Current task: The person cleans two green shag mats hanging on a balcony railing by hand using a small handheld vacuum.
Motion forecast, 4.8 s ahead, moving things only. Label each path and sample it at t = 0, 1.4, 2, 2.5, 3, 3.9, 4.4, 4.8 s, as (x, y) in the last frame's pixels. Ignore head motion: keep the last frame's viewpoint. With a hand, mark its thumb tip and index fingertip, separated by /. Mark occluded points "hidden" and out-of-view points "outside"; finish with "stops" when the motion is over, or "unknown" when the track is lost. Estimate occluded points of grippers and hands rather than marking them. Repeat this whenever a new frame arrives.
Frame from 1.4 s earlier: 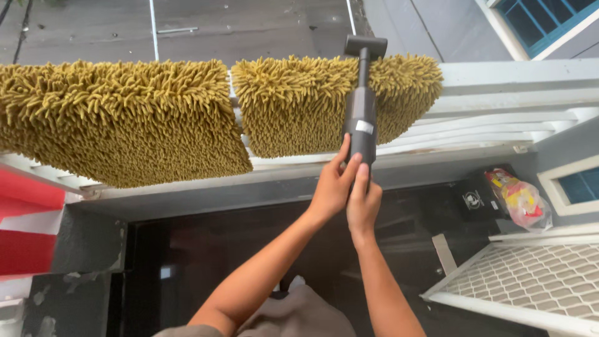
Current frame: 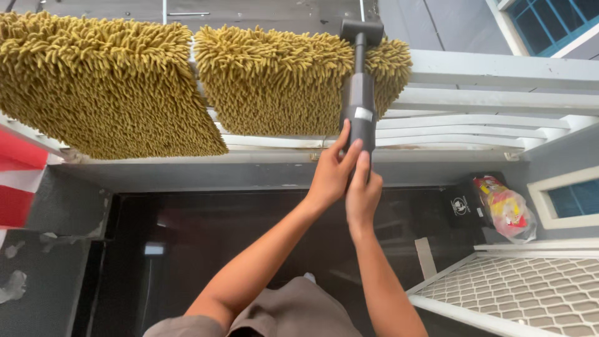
dark gray handheld vacuum: (358, 101) (390, 113) (275, 118) (304, 125) (374, 136) (306, 124) (386, 145) (371, 122)
left hand: (360, 148)/(348, 122) (389, 158)/(375, 131) (281, 169)/(265, 144) (327, 180)/(295, 155) (370, 185)/(349, 156) (328, 170)/(298, 148) (389, 195)/(365, 163) (377, 169)/(352, 139)
right hand: (365, 157)/(346, 159) (396, 172)/(370, 169) (290, 179)/(270, 187) (342, 188)/(323, 206) (378, 196)/(350, 193) (343, 178)/(323, 199) (400, 205)/(366, 203) (388, 179)/(356, 180)

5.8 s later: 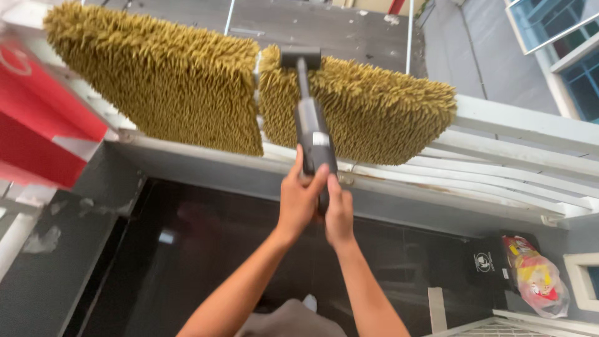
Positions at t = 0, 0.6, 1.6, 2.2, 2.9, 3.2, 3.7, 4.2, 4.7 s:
dark gray handheld vacuum: (313, 125) (283, 115) (218, 131) (234, 122) (180, 92) (186, 118) (158, 92) (140, 84) (152, 93)
left hand: (326, 169)/(298, 145) (296, 171)/(300, 182) (251, 180)/(266, 181) (276, 160)/(292, 159) (207, 120)/(234, 121) (226, 145)/(250, 146) (192, 118)/(221, 121) (176, 123)/(203, 125) (186, 128)/(180, 142)
right hand: (336, 182)/(317, 199) (312, 166)/(289, 179) (275, 187)/(259, 189) (291, 159)/(281, 170) (222, 116)/(225, 140) (245, 143)/(241, 161) (209, 112)/(206, 133) (193, 119)/(192, 139) (200, 127)/(204, 151)

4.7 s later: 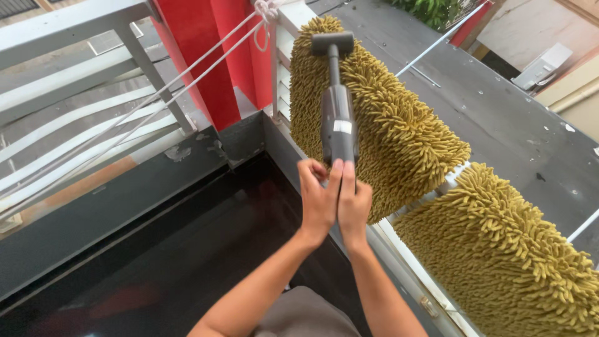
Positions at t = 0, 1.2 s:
dark gray handheld vacuum: (338, 113) (377, 143)
left hand: (339, 158)/(324, 161) (384, 241)/(393, 188)
right hand: (350, 165)/(334, 181) (394, 217)/(383, 220)

